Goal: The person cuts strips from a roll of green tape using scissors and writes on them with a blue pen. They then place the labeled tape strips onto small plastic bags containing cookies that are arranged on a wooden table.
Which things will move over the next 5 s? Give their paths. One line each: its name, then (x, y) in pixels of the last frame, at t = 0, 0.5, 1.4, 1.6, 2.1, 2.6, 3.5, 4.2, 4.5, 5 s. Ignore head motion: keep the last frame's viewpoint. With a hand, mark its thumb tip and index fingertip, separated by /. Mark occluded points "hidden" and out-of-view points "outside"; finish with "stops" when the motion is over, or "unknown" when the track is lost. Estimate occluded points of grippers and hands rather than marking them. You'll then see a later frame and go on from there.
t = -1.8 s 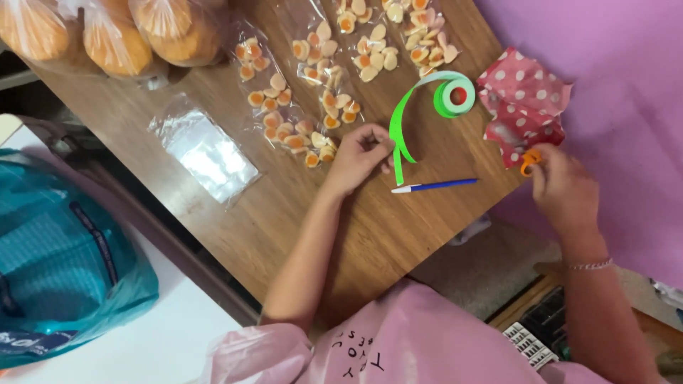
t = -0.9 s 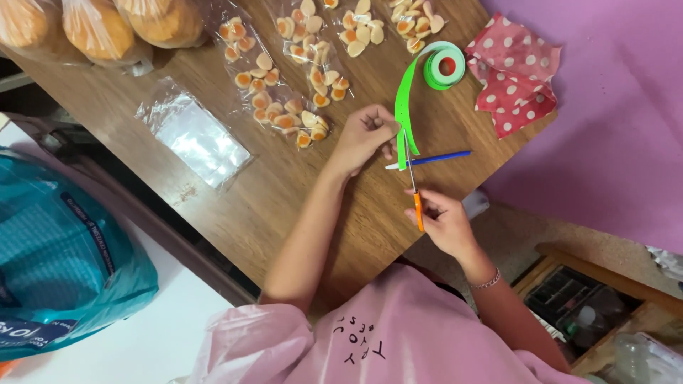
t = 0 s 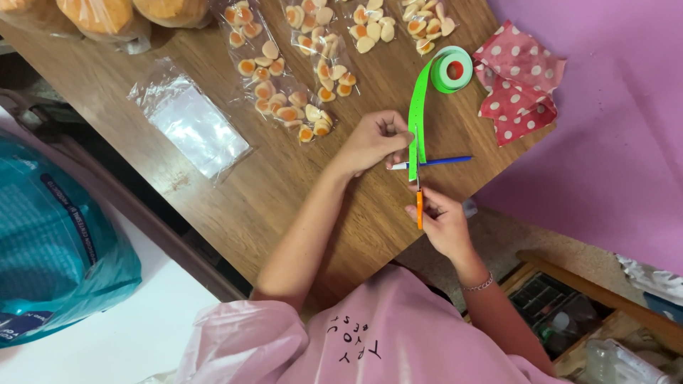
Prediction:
orange-handled scissors: (418, 187) (418, 187) (417, 187) (417, 187) (417, 188) (415, 187) (481, 132) (480, 110) stops
blue pen with white cap: (432, 162) (432, 162) (432, 162) (432, 162) (432, 162) (432, 162) (432, 162) (425, 164) (482, 125) (437, 65)
roll of green tape: (445, 70) (447, 69) (446, 70) (447, 69) (446, 70) (446, 70) (451, 65) (450, 62) (442, 61) (442, 56)
left hand: (411, 141)/(411, 137) (412, 141)/(410, 139) (407, 129)/(405, 129) (406, 131)/(404, 132) (405, 131)/(405, 132) (402, 131)/(401, 131) (400, 118)/(403, 111) (395, 118)/(402, 87) (381, 118)/(387, 97) (372, 134)/(372, 129)
right hand: (406, 209)/(411, 188) (406, 209)/(411, 189) (406, 210)/(410, 189) (406, 210)/(410, 190) (404, 209)/(408, 191) (405, 209)/(407, 192) (504, 157)/(501, 119) (453, 153)/(451, 151) (437, 112)/(454, 112) (401, 59)/(399, 81)

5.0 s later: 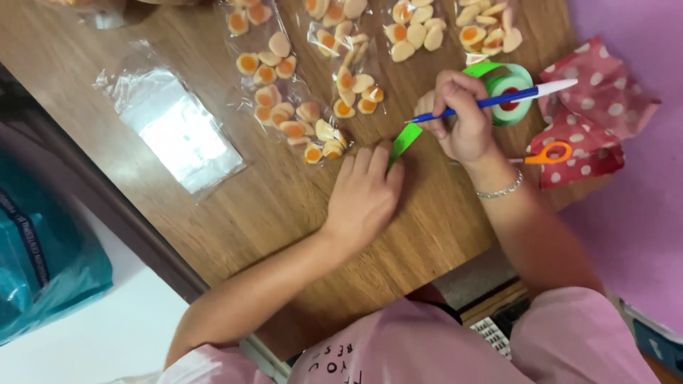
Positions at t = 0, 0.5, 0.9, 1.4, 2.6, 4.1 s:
blue pen with white cap: (493, 101) (471, 121) (475, 134) (469, 146) (466, 130) (482, 113)
roll of green tape: (502, 91) (487, 94) (489, 96) (488, 101) (487, 99) (497, 96)
left hand: (393, 171)/(394, 165) (431, 187)/(436, 168) (432, 193)/(436, 170) (427, 201)/(435, 173) (433, 204)/(435, 175) (433, 206)/(434, 175)
right hand: (446, 87)/(438, 112) (409, 129)/(401, 117) (393, 132)/(407, 125) (391, 126)/(410, 128) (383, 127)/(407, 125) (401, 95)/(419, 88)

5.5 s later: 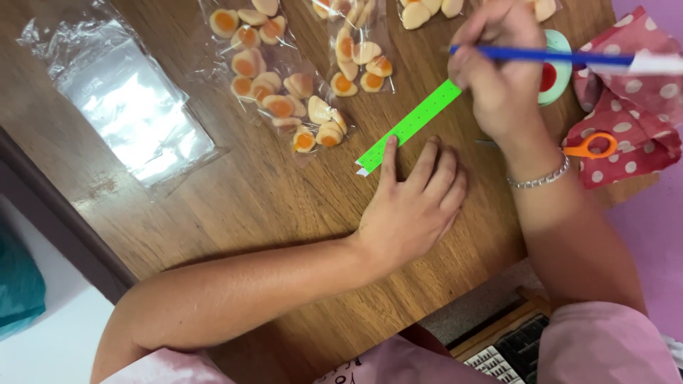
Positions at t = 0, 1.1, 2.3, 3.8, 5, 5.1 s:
blue pen with white cap: (566, 58) (516, 86) (504, 89) (501, 88) (503, 100) (508, 108)
roll of green tape: (553, 73) (526, 68) (520, 70) (521, 77) (528, 78) (532, 72)
left hand: (457, 207)/(459, 167) (445, 203)/(459, 167) (446, 200)/(452, 172) stops
right hand: (457, 49)/(471, 38) (397, 105)/(431, 115) (391, 111)/(428, 117) (400, 103)/(432, 113) (409, 102)/(444, 116) (417, 99)/(462, 132)

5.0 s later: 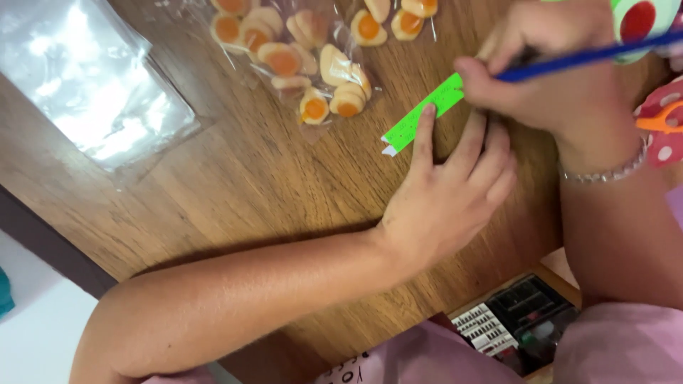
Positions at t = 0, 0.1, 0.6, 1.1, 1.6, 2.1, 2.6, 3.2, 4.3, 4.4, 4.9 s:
blue pen with white cap: (592, 55) (598, 67) (592, 50) (592, 52) (589, 50) (592, 50) (591, 53) (588, 55) (587, 37) (585, 38) (580, 38)
roll of green tape: (636, 23) (643, 14) (625, 18) (621, 20) (623, 24) (623, 27) (623, 33) (626, 40) (639, 38) stops
right hand: (453, 55)/(501, 77) (464, 52)/(524, 98) (442, 70)/(483, 88) (441, 71)/(481, 88) (446, 71)/(480, 86) (449, 70)/(482, 87) (446, 68)/(485, 89) (455, 67)/(490, 87) (451, 54)/(494, 69) (451, 54)/(492, 66) (452, 52)/(488, 68)

